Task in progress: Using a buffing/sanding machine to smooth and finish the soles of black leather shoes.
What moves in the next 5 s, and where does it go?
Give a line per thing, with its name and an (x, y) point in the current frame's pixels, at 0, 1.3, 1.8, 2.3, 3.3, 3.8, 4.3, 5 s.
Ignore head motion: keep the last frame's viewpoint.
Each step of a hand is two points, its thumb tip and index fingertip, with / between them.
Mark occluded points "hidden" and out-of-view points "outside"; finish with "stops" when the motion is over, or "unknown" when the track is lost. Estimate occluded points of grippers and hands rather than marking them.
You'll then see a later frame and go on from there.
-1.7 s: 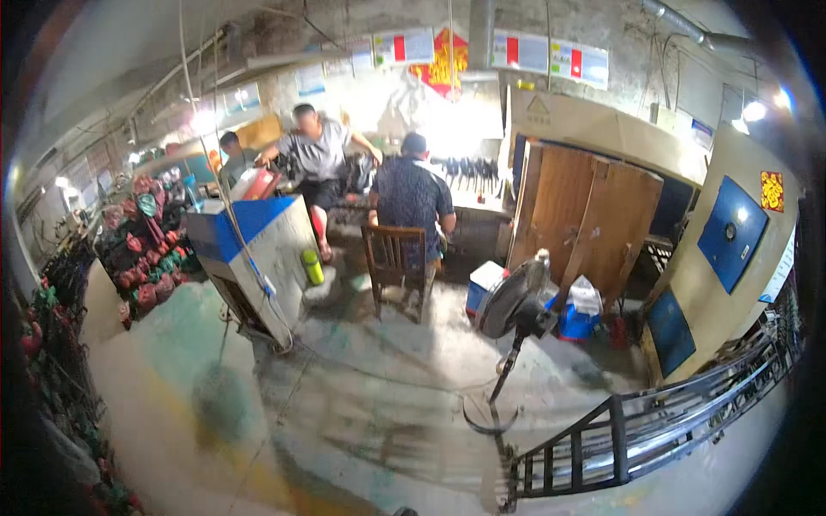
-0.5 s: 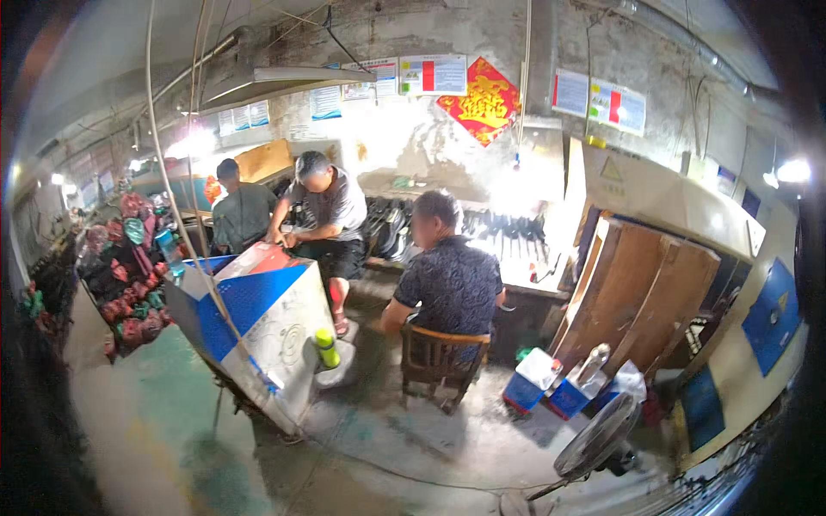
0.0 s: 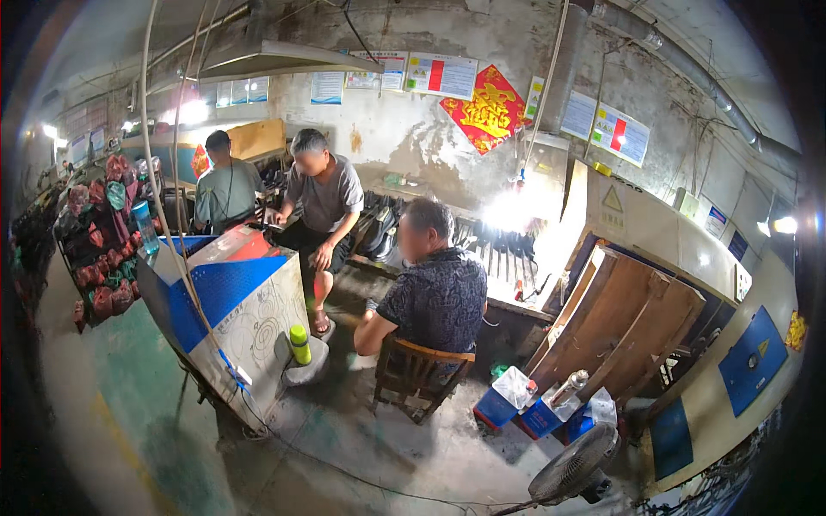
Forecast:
left hand: outside outside outside outside outside (376, 489)/(375, 489) (391, 475)/(390, 481) (379, 487)/(379, 492)
right hand: outside outside outside outside (434, 496)/(435, 494) (417, 406)/(417, 403) (383, 407)/(383, 411) (394, 419)/(390, 416)

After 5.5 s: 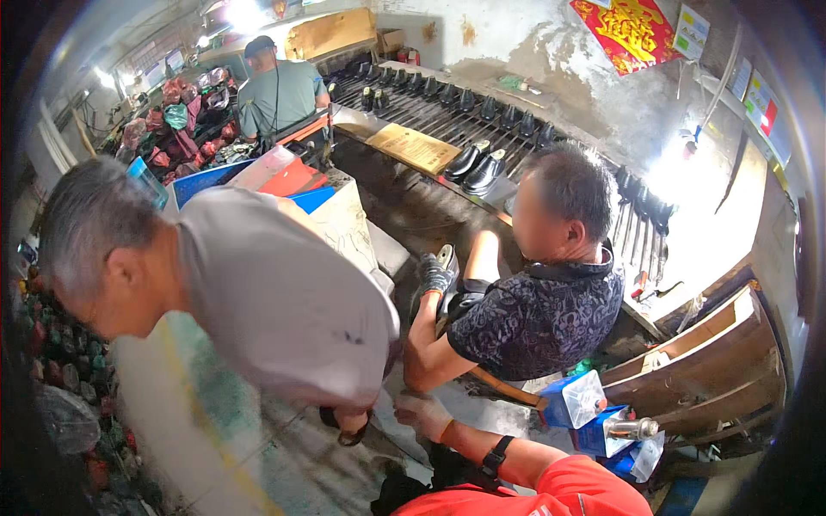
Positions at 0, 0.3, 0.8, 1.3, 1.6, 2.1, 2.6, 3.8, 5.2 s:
left hand: (380, 491)/(381, 489) (391, 507)/(392, 504) (397, 457)/(393, 450) (400, 359)/(397, 355) (418, 323)/(421, 323) (422, 262)/(419, 258) (441, 271)/(451, 267) (302, 165)/(294, 152) (317, 158)/(311, 157)
right hand: (396, 402)/(393, 401) (408, 392)/(405, 396) (409, 401)/(411, 405) (433, 435)/(431, 430) (400, 420)/(397, 418) (352, 323)/(363, 322) (434, 242)/(438, 229) (516, 219)/(533, 214) (398, 144)/(396, 146)

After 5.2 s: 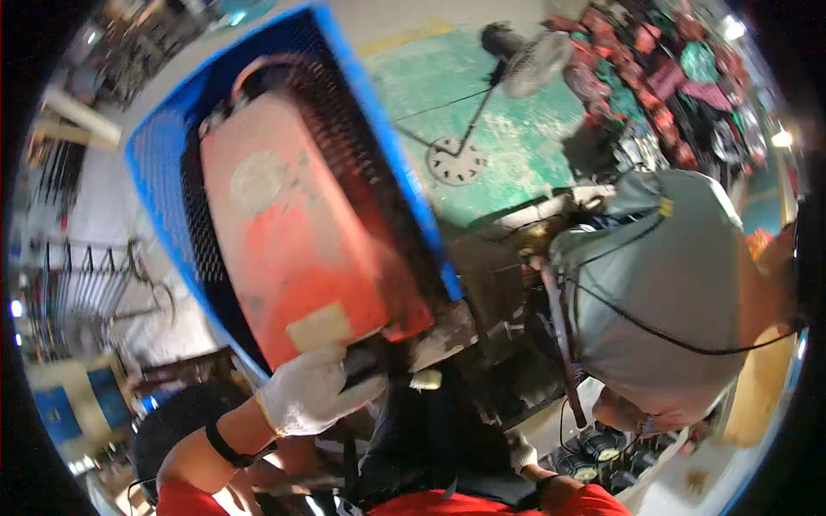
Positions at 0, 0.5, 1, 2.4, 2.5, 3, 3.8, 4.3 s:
red hinged machine lid: (297, 226) (297, 226) (348, 204) (178, 185) stops
black leather shoe on a last: hidden hidden hidden (300, 497) (304, 506) (272, 469) outside hidden
left hand: (341, 396)/(365, 383) (328, 377)/(324, 359) (401, 335)/(391, 327) outside/(283, 481) outside/(301, 505) (277, 479)/(271, 472) outside outside
right hand: (506, 446)/(512, 437) (505, 414)/(512, 404) (376, 353)/(388, 338) (254, 390)/(193, 389) (322, 448)/(298, 456) (356, 443)/(347, 443) (348, 512)/(328, 486) outside/(356, 505)

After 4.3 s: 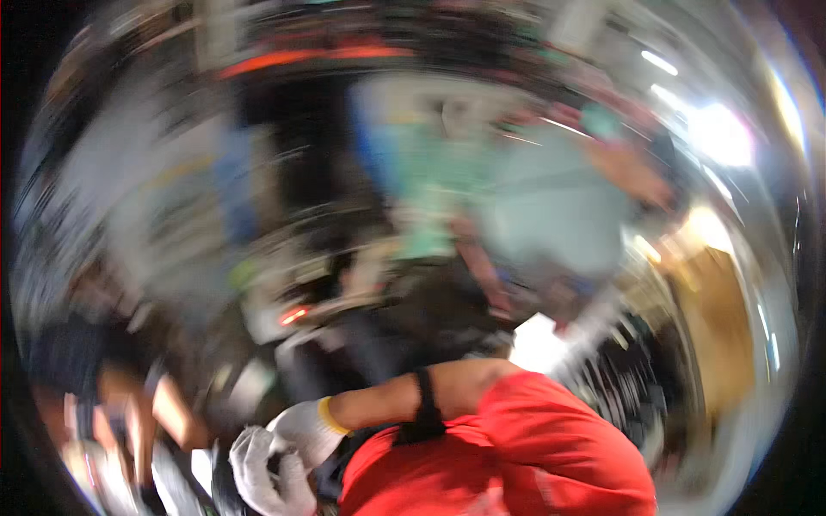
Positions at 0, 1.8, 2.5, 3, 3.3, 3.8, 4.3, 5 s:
red hinged machine lid: (310, 54) (310, 54) (331, 72) (335, 141) (330, 149) stops
black leather shoe on a last: hidden (346, 178) (340, 150) hidden hidden hidden hidden hidden
left hand: (278, 457)/(260, 436) (344, 196)/(324, 168) (347, 163)/(314, 142) (372, 275)/(356, 278) (418, 246)/(416, 252) (201, 357)/(193, 355) (329, 335)/(315, 316) (322, 324)/(320, 321)
right hand: (303, 466)/(282, 443) (437, 208)/(436, 191) (316, 30)/(339, 28) (343, 209)/(357, 193) (347, 218)/(357, 202) (345, 258)/(335, 240) (388, 351)/(388, 330) (539, 444)/(531, 447)

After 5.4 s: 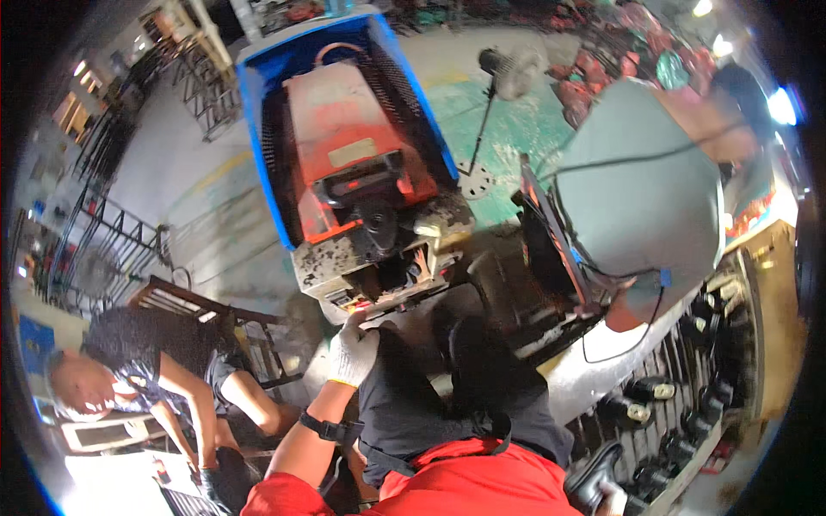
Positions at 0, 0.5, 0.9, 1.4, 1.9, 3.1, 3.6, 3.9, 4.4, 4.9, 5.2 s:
red hinged machine lid: (346, 142) (346, 142) (346, 142) (346, 142) (346, 142) (346, 142) (346, 142) (340, 134) (333, 126) (330, 134) (338, 132)
black leather shoe on a last: (594, 475) (588, 383) (586, 391) stops
black leather shoe on a last: (622, 410) (622, 410) (622, 410) (626, 421) (623, 373) (605, 375) stops
left hand: (369, 333)/(362, 313) (368, 352)/(361, 334) (342, 345)/(336, 330) (377, 351)/(371, 341) (389, 339)/(381, 325) (370, 340)/(370, 332) (468, 281)/(467, 264) (433, 284)/(438, 275) (412, 308)/(405, 292) (457, 231)/(462, 226) (452, 218)/(454, 208)
right hand: (603, 482)/(603, 475) (596, 423)/(616, 397) (609, 445)/(639, 428) (618, 440)/(635, 426) (612, 391)/(633, 377) (418, 181)/(421, 139) (369, 200)/(366, 179) (361, 207)/(369, 187) (321, 160)/(319, 112) (363, 196)/(359, 174) (355, 212)/(376, 194)

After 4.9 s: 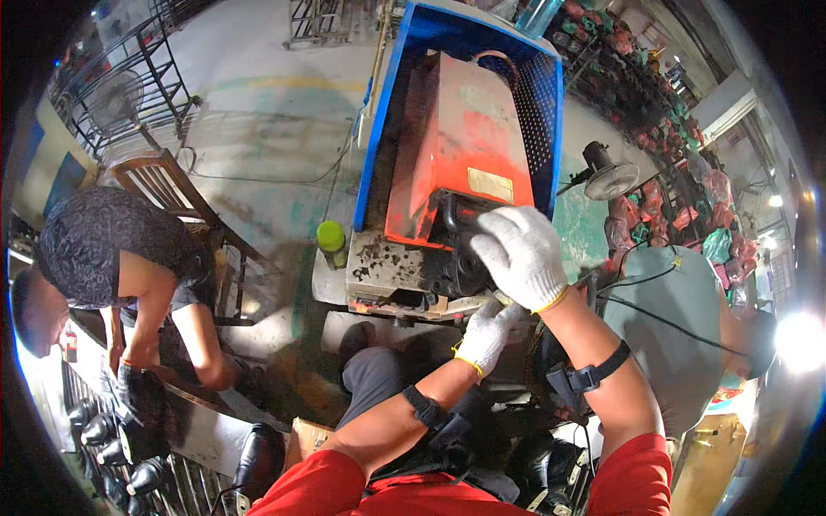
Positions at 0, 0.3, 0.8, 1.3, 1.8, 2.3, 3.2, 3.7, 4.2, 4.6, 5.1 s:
red hinged machine lid: (467, 148) (466, 147) (470, 149) (463, 148) (472, 148) (468, 157) (484, 148) (503, 54) (503, 61) (577, 86) (577, 86)
black leather shoe on a last: hidden hidden hidden hidden hidden hidden hidden (439, 168) (307, 367) (227, 449) hidden
left hand: (516, 304)/(516, 299) (515, 289)/(517, 278) (513, 288)/(511, 275) (426, 359)/(426, 339) (407, 352)/(399, 336) (433, 385)/(432, 365) (457, 311)/(457, 313) (464, 187)/(444, 152) (261, 383)/(265, 360) (211, 472)/(213, 454) (329, 441)/(332, 425)
right hand: (479, 240)/(488, 217) (449, 243)/(474, 235) (449, 241)/(473, 231) (446, 237)/(472, 228) (448, 236)/(469, 224) (452, 240)/(465, 215) (452, 233)/(468, 224) (522, 17)/(543, 15) (578, 37)/(591, 8) (437, 301)/(440, 269) (521, 502)/(542, 498)

